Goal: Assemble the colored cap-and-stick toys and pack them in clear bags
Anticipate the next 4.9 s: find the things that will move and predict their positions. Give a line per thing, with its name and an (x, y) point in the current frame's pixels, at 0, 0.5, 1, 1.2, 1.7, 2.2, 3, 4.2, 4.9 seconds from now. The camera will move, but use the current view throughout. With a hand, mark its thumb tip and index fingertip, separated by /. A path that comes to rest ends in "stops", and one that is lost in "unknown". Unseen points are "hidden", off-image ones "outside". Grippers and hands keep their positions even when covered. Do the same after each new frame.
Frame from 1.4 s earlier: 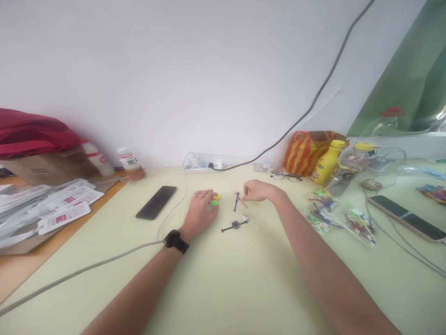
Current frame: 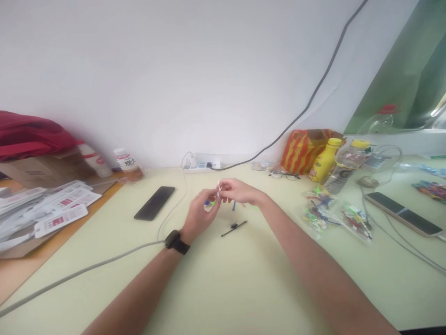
white round cap: (218, 194) hidden hidden hidden hidden (211, 214) (202, 209) stops
black round cap: (234, 225) (234, 225) (234, 225) (234, 225) (234, 225) (234, 225) (210, 193) (212, 213) hidden
black plastic stick: (234, 229) (234, 229) (234, 229) (234, 229) (234, 229) (234, 229) (211, 192) (223, 202) (223, 205)
left hand: (220, 199)/(221, 193) (222, 208)/(219, 209) (220, 209)/(218, 210) (218, 207)/(217, 206) (216, 205)/(215, 204) (209, 216)/(209, 215) (209, 199)/(208, 195) (216, 215)/(216, 211) (216, 211)/(216, 195)
right hand: (220, 197)/(219, 195) (220, 204)/(223, 203) (219, 208)/(220, 207) (218, 206)/(219, 203) (215, 202)/(216, 201) (225, 213)/(228, 207) (211, 196)/(210, 193) (226, 199)/(227, 194) (221, 201)/(225, 203)

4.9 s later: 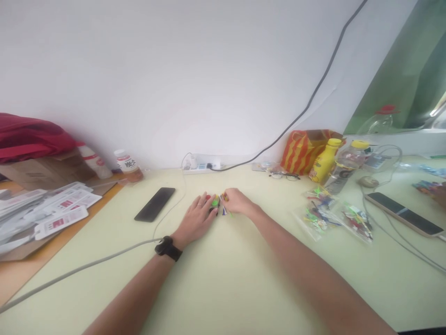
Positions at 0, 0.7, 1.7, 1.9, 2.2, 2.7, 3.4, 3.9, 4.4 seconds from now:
clear plastic bag: (312, 221) (312, 221) (311, 222) (301, 224) (287, 224) (256, 208) (261, 179) (267, 169) hidden
black plastic stick: hidden hidden hidden hidden hidden hidden hidden (239, 210) (232, 196)
left hand: (216, 212)/(216, 196) (215, 210)/(213, 195) (212, 200)/(210, 186) (221, 201)/(217, 189) (223, 206)/(218, 196) (233, 186)/(234, 180) (254, 218)/(248, 196) (245, 210)/(246, 197) (237, 197)/(237, 196)
right hand: (222, 203)/(225, 204) (220, 205)/(216, 204) (314, 201)/(321, 200) (305, 211)/(313, 216) (293, 209)/(299, 216) (261, 191)/(262, 193) (278, 161)/(276, 160) (258, 179)/(258, 177) (251, 211)/(250, 203)

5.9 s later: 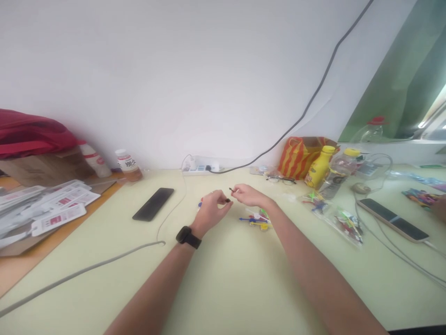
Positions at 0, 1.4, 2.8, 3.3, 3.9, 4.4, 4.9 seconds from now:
black plastic stick: (233, 191) (244, 202) stops
white round cap: (256, 215) (235, 193) hidden (229, 201) stops
red round cap: hidden (255, 212) hidden hidden hidden (226, 201) (224, 207)
left hand: (231, 203)/(229, 203) (237, 199)/(238, 195) (245, 206)/(249, 199) unknown
right hand: (234, 198)/(234, 198) (237, 198)/(235, 194) (247, 210)/(251, 207) (246, 209)/(246, 208) (236, 198)/(238, 194) (218, 207)/(223, 203) (227, 203)/(226, 203)

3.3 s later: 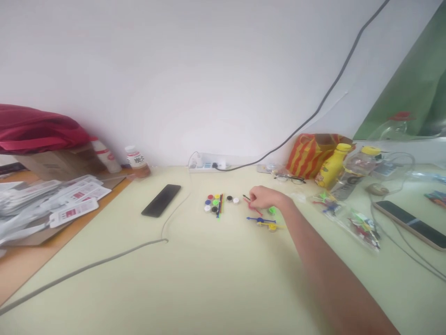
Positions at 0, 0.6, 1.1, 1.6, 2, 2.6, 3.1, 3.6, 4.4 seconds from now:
red round cap: hidden hidden (233, 200) (231, 206) (234, 218) hidden hidden (229, 204) (229, 204)
blue round cap: (260, 220) (260, 220) (260, 220) (260, 220) (260, 220) (253, 206) (236, 209) (238, 215) (235, 204)
blue plastic stick: (261, 220) (261, 220) (261, 220) (261, 220) (261, 220) (254, 206) (235, 200) (242, 204) (242, 204)
yellow round cap: (272, 226) (272, 226) (272, 226) (272, 226) (272, 226) (272, 226) (272, 226) (272, 226) (260, 206)
yellow plastic stick: (268, 225) (268, 225) (268, 225) (268, 225) (268, 225) (268, 225) (268, 225) (268, 225) (255, 203)
right hand: (253, 208)/(253, 207) (243, 197)/(245, 193) (225, 206)/(230, 201) (234, 201)/(232, 202) (255, 203)/(253, 201) (255, 211)/(253, 210) (238, 204)/(237, 206) (247, 202)/(244, 201) (250, 206)/(251, 204)

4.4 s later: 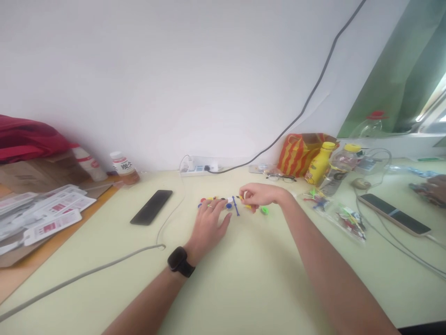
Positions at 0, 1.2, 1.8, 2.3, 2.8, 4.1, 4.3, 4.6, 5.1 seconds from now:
black plastic stick: (248, 204) (248, 204) (248, 204) hidden hidden (236, 209) stops
yellow round cap: (253, 207) (225, 220) (219, 213) (221, 214) hidden hidden hidden hidden hidden
yellow plastic stick: (248, 204) (242, 204) (240, 205) (240, 205) (240, 205) (236, 211) (236, 210) (235, 208) (234, 207)
green round cap: (264, 210) (264, 210) (266, 202) (227, 208) (233, 222) (231, 214) (230, 215) (229, 215) hidden
left hand: (229, 215)/(230, 204) (223, 224)/(225, 222) (224, 212)/(227, 206) (227, 213)/(229, 210) (231, 224)/(233, 222) (228, 220)/(235, 217) (230, 222)/(237, 217) (243, 238)/(252, 226) (244, 239)/(249, 229)
right hand: (244, 207)/(245, 205) (241, 200)/(239, 196) (258, 202)/(259, 200) (231, 209)/(229, 206) (242, 201)/(242, 198) (233, 207)/(233, 202) (235, 202)/(231, 196) (237, 202)/(232, 197) (270, 193)/(268, 180)

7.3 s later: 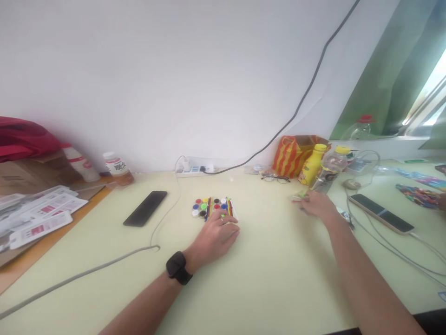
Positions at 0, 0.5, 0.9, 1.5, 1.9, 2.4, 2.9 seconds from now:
clear plastic bag: (301, 198) (266, 210) (263, 205) (268, 197) (271, 190) (296, 179) (269, 167)
blue cap-and-stick toy: hidden (261, 215) (263, 208) (272, 210) (267, 210) (281, 228) (281, 228)
green cap-and-stick toy: hidden hidden hidden (264, 201) (259, 206) (248, 198) (248, 198)
right hand: (300, 198)/(303, 199) (273, 203)/(283, 214) (274, 199)/(276, 204) (273, 188)/(274, 185) (285, 183)/(282, 181) (320, 180)/(316, 178) (283, 168)/(279, 165)

